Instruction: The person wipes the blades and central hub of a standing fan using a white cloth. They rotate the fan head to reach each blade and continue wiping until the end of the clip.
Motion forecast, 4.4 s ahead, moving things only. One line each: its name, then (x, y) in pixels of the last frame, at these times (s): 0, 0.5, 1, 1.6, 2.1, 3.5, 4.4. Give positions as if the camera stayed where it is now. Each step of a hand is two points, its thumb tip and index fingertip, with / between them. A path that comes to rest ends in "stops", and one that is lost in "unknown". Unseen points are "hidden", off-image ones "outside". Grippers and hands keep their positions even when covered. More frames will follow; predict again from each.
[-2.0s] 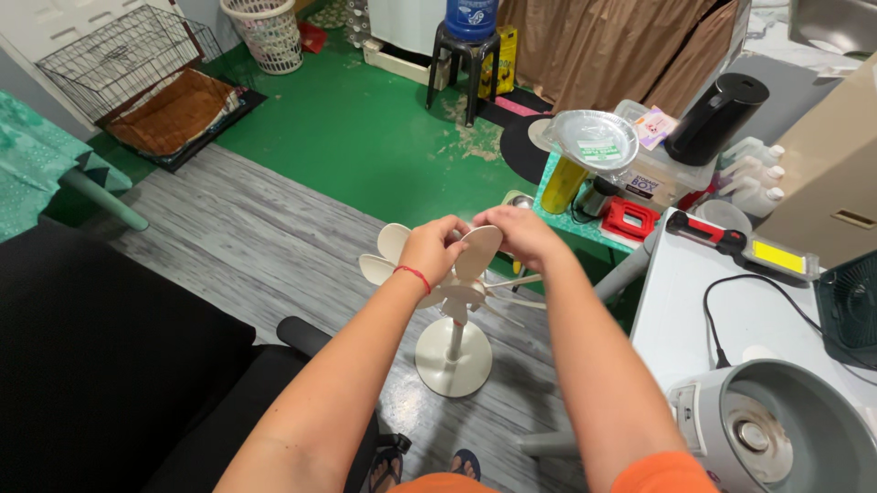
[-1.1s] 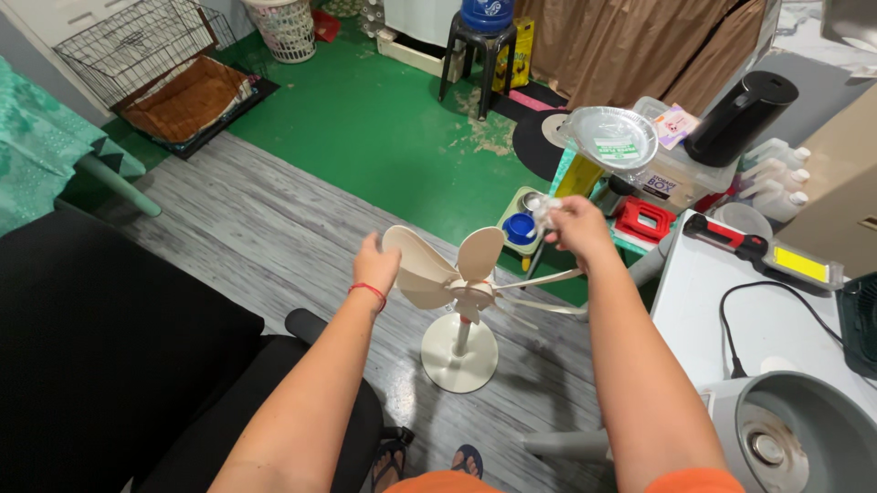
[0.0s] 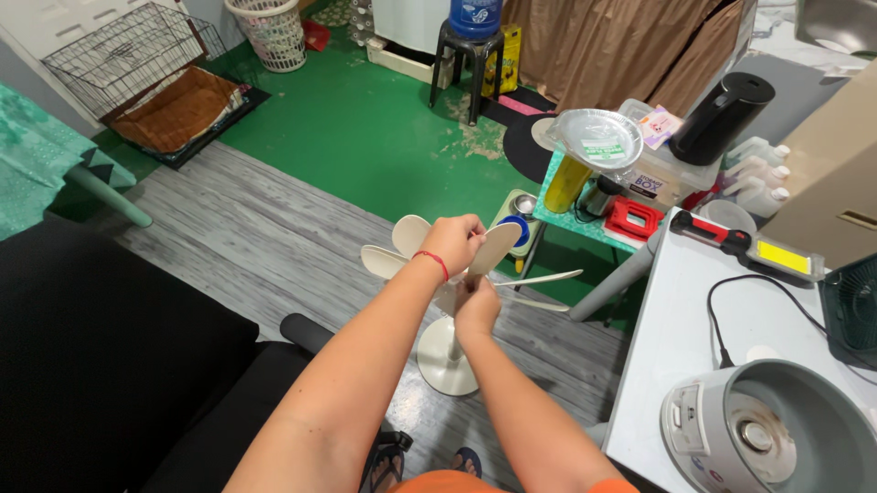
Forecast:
left hand: (483, 238)/(482, 236) (425, 233)/(416, 216) (454, 230)/(450, 227) (456, 232)/(453, 228) (455, 233)/(452, 228) (462, 237)/(456, 231) (444, 256)/(448, 251)
right hand: (469, 287)/(467, 282) (484, 296)/(479, 290) (482, 293)/(475, 278) (469, 274)/(476, 270) (472, 276)/(479, 274) (493, 281)/(492, 276) (476, 285)/(474, 280)

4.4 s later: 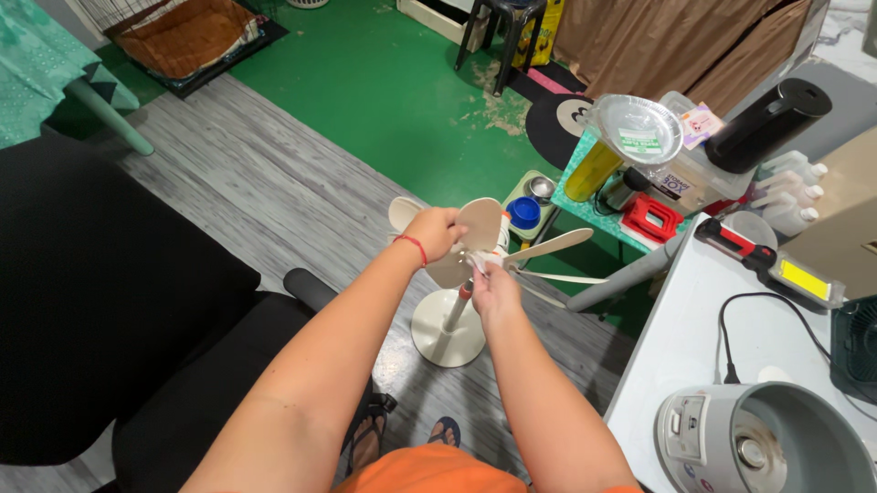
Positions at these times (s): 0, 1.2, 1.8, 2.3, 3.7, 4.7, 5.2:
cream standing fan: (478, 260) (487, 263) (482, 258) (486, 254) (496, 281) (465, 256) (450, 244)
white cloth: (485, 260) (443, 266) (392, 236) (460, 262) (620, 317) (592, 334) (524, 251)
left hand: (464, 230)/(467, 226) (382, 224)/(387, 224) (386, 213)/(388, 214) (388, 211)/(392, 214) (479, 288)/(482, 296) (466, 249)/(466, 255) (442, 231)/(446, 240)
right hand: (488, 262)/(486, 256) (445, 268)/(458, 261) (388, 243)/(394, 237) (461, 263)/(471, 266) (623, 322)/(636, 308) (595, 338)/(599, 325) (524, 265)/(529, 245)

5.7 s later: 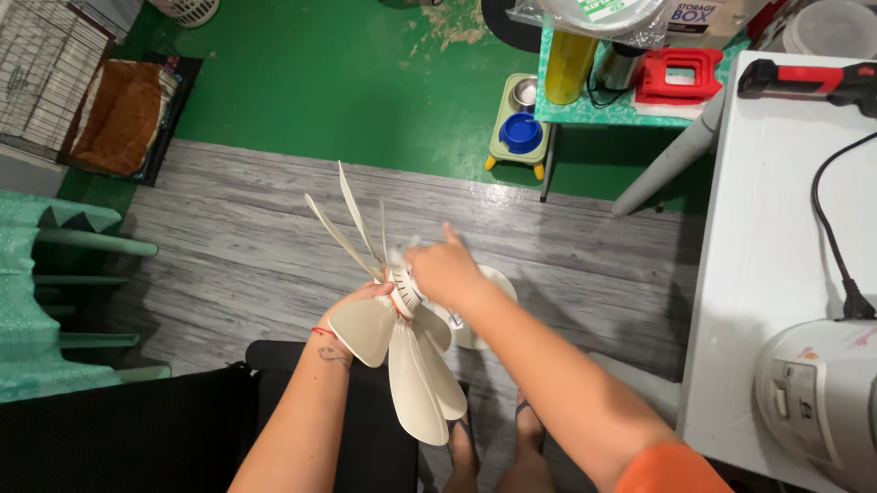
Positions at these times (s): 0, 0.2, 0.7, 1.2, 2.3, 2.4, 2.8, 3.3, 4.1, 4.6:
cream standing fan: (401, 294) (400, 299) (382, 296) (392, 306) (431, 325) (434, 325) (420, 320) (419, 310) (411, 322) (418, 330)
white cloth: (404, 256) (403, 281) (376, 278) (411, 297) (482, 283) (458, 283) (429, 304) (428, 288) (417, 326) (427, 288)
left hand: (389, 285)/(403, 281) (384, 290)/(396, 281) (374, 296)/(377, 281) (366, 336)/(323, 291) (386, 336)/(391, 328) (382, 335)/(396, 323) (383, 337)/(399, 324) (398, 319)/(410, 312) (380, 322)/(402, 296) (355, 357)/(339, 339)
right hand: (420, 268)/(416, 263) (421, 283)/(409, 277) (389, 290)/(369, 272) (423, 315)/(401, 280) (477, 297)/(475, 285) (453, 296)/(453, 285) (427, 332)/(430, 295) (427, 306)/(443, 265) (442, 333)/(424, 316) (441, 311)/(432, 274)

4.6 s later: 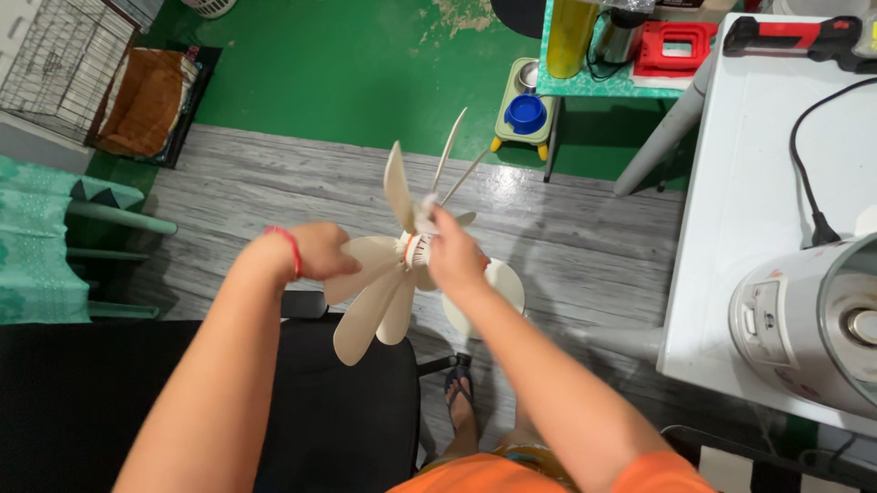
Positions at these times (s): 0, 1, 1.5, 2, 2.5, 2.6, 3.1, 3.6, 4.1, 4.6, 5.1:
cream standing fan: (417, 251) (426, 248) (430, 249) (424, 242) (428, 234) (428, 230) (427, 231) (425, 231) (426, 230) (428, 233) (430, 237)
white cloth: (426, 215) (377, 240) (382, 249) (422, 247) (387, 276) (396, 260) (389, 263) (390, 262) (403, 265) (369, 287) (376, 340)
left hand: (359, 266)/(346, 256) (319, 225)/(358, 259) (332, 225)/(356, 263) (320, 249)/(355, 254) (334, 275)/(378, 277) (327, 271)/(384, 275) (314, 272)/(381, 276) (312, 273)/(381, 274) (311, 270)/(381, 274) (310, 267)/(380, 270) (298, 263)/(366, 259)
right hand: (438, 236)/(431, 203) (350, 277)/(371, 228) (355, 291)/(371, 241) (433, 260)/(421, 238) (368, 304)/(390, 267) (372, 289)/(397, 254) (368, 285)/(395, 252) (367, 281)/(390, 250) (379, 291)/(387, 262) (358, 315)/(368, 283) (385, 340)/(373, 331)

